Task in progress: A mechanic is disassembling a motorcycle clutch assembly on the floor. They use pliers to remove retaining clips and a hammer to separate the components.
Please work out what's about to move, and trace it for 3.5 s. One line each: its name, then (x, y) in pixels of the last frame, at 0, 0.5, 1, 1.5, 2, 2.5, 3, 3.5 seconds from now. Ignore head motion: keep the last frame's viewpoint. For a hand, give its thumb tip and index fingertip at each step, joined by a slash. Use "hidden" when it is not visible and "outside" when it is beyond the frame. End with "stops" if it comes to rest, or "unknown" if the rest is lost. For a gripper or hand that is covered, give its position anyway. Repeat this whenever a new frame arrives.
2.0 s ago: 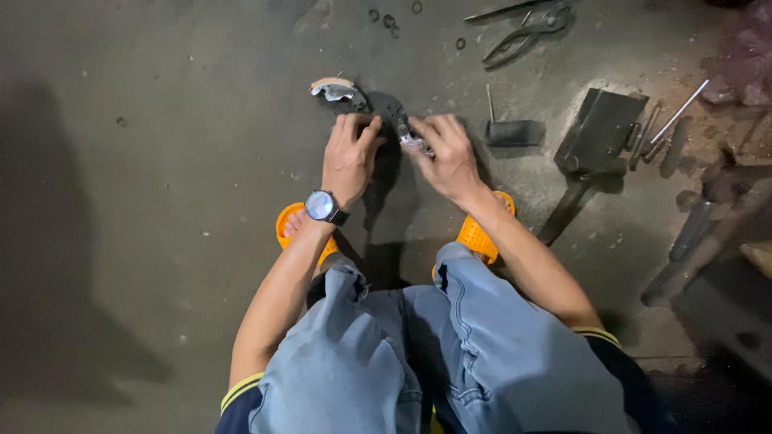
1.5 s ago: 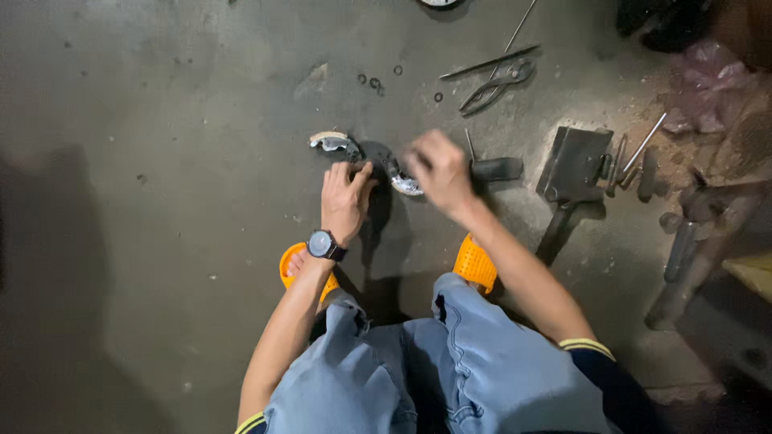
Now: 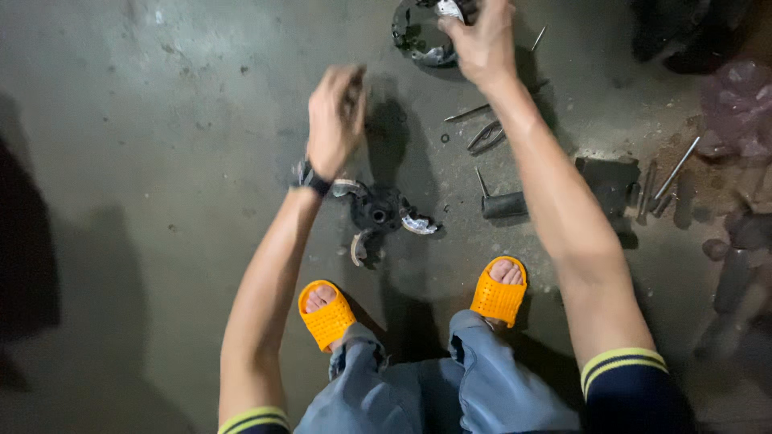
worn curved clutch shoe: (446, 12) (415, 125) (416, 184) (371, 148) (345, 145) stops
worn curved clutch shoe: (432, 55) (437, 151) (428, 176) (425, 189) (431, 194) (440, 206) (438, 200) (393, 167)
worn curved clutch shoe: (402, 24) (458, 127) (436, 176) (439, 192) (445, 198) (449, 213) (463, 201) (430, 227)
left hand: (364, 88)/(363, 67) (414, 145)/(409, 121) (421, 189)/(409, 202) (379, 157)/(376, 159) (363, 178)/(360, 164) (422, 211)/(433, 182) (442, 231)/(438, 201) (403, 188)/(384, 193)
right hand: (437, 24)/outside (448, 127)/(445, 101) (434, 187)/(443, 167) (439, 201)/(447, 181) (443, 206)/(459, 174) (438, 212)/(442, 187) (432, 208)/(443, 189) (419, 221)/(430, 216)

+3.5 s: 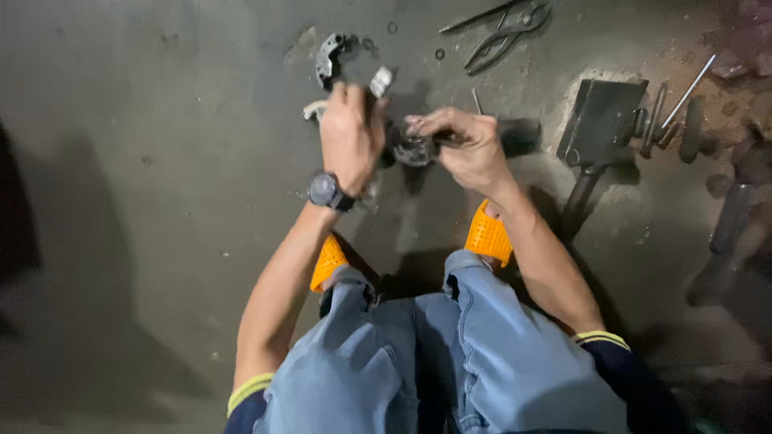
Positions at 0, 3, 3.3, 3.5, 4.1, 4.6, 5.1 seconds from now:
worn curved clutch shoe: (379, 84) (330, 42) (326, 84) (334, 94) (364, 128) (356, 143) (357, 164)
worn curved clutch shoe: (419, 145) (428, 77) stops
long thin metal rod: (503, 18) hidden hidden hidden hidden (423, 140) (484, 132)
left hand: (391, 109)/(370, 116) (321, 62)/(312, 32) (327, 94)/(333, 66) (334, 106)/(342, 80) (381, 143)/(362, 118) (354, 145)/(336, 123) (355, 164)/(331, 157)

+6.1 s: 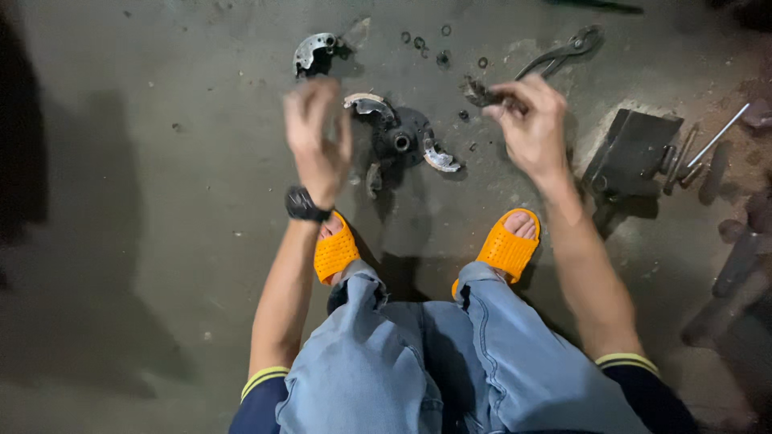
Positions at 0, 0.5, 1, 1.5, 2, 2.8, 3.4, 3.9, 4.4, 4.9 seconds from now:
worn curved clutch shoe: (314, 52) (314, 52) (314, 52) (314, 52) (314, 52) (314, 52) (314, 52) (368, 2) outside outside
worn curved clutch shoe: (310, 46) (310, 46) (310, 46) (310, 46) (310, 46) (310, 46) (310, 46) outside outside outside
worn curved clutch shoe: (482, 94) (442, 144) (415, 138) (421, 148) (403, 142) (398, 137) (347, 110) (308, 53) outside outside
long thin metal rod: (526, 125) (491, 134) (452, 144) (446, 155) (441, 156) (433, 158) (486, 105) (527, 109) (560, 107) (560, 107)
left hand: (343, 108)/(336, 84) (421, 131)/(439, 153) (421, 139)/(422, 136) (427, 159)/(422, 135) (419, 148)/(406, 138) (416, 134)/(394, 133) (362, 121)/(347, 93) (302, 62)/(297, 39) (329, 232)/(327, 222) (328, 214)/(329, 208)
right hand: (484, 108)/(488, 91) (459, 134)/(450, 130) (458, 141)/(452, 141) (441, 161)/(444, 158) (480, 119)/(477, 128) (433, 154)/(435, 147) (490, 105)/(486, 80) (514, 81)/(529, 69) (297, 64)/(298, 71) outside

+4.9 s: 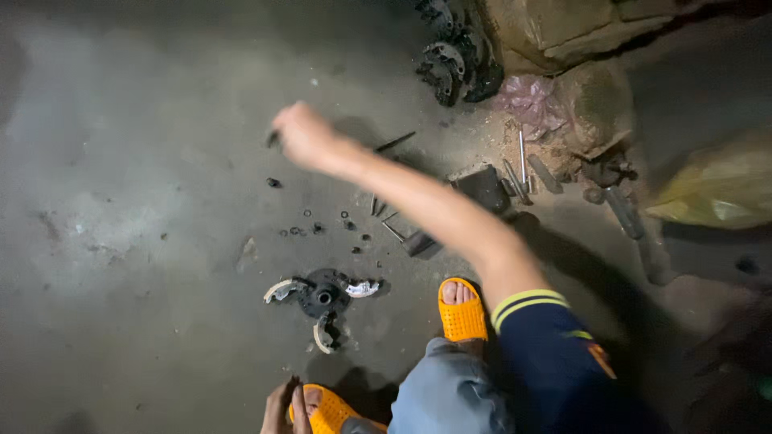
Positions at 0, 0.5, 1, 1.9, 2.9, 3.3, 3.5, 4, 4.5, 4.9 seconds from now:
small black rubber damper: (365, 237) (365, 237) (365, 237) (365, 237) (365, 237) (365, 237) (365, 237) (363, 240) (363, 293) (344, 306)
left hand: (298, 386)/(298, 379) (297, 376)/(299, 373) (306, 348)/(305, 343) (330, 305)/(313, 296) (320, 323)/(317, 312) (333, 316)/(336, 288) (327, 303)/(329, 280) (326, 310)/(283, 306) (333, 314)/(296, 312) (333, 320)/(296, 317)
right hand: (291, 138)/(283, 145) (392, 68)/(382, 74) (356, 178)/(346, 190) (317, 285)/(316, 281) (369, 302)/(350, 275) (372, 254)/(371, 242) (365, 258)/(361, 251) (350, 249)/(352, 248) (355, 301)/(350, 294) (340, 314)/(337, 311)

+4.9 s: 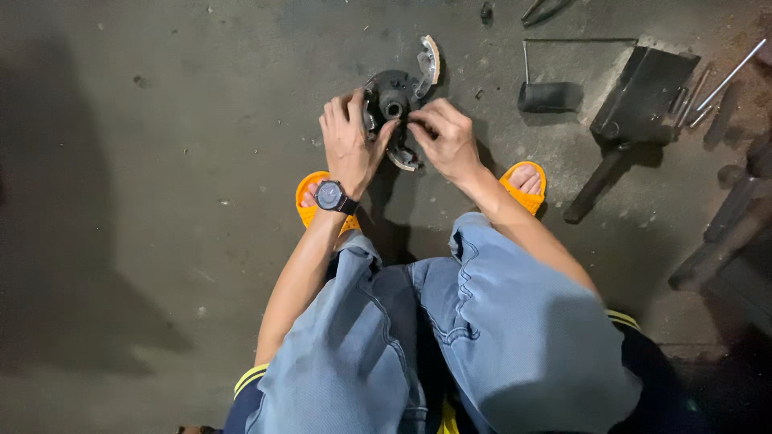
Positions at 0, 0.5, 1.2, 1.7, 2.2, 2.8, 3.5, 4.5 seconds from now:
clutch plate with three hinged shoes: (393, 107) (393, 106) (395, 99) (386, 87) (385, 87) (385, 86) (399, 70) (411, 82)
left hand: (397, 124)/(363, 92) (397, 122)/(361, 84) (402, 114)/(400, 58) (393, 93)/(366, 47) (392, 94)/(365, 48) (390, 100)/(364, 46) (396, 101)/(359, 98) (420, 121)/(395, 46)
right hand: (412, 121)/(411, 115) (415, 118)/(418, 108) (445, 77)/(446, 46) (424, 83)/(424, 68) (402, 70)/(404, 59) (427, 63)/(430, 43) (412, 7)/outside (428, 63)/(450, 40)

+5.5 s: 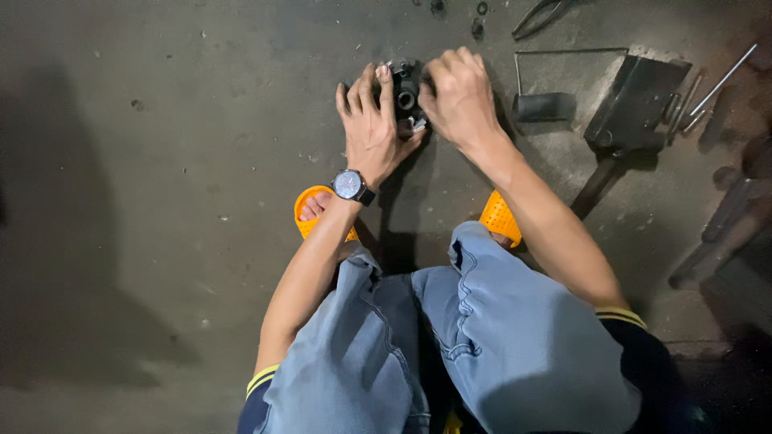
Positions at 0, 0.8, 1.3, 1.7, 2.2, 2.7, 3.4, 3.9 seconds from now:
clutch plate with three hinged shoes: (407, 99) (406, 99) (406, 99) (407, 98) (408, 98) (405, 97) (420, 79) (406, 84)
left hand: (422, 130)/(385, 69) (421, 129)/(385, 68) (421, 129)/(385, 68) (422, 128)/(385, 68) (425, 131)/(387, 67) (408, 130)/(379, 72) (429, 116)/(459, 58) (419, 155)/(429, 118)
right hand: (428, 80)/(432, 77) (425, 79)/(433, 86) (428, 86)/(424, 77) (423, 80)/(425, 80) (472, 85)/(469, 52) (431, 65)/(424, 58) (554, 39)/(552, 23) (486, 9)/(496, 5)

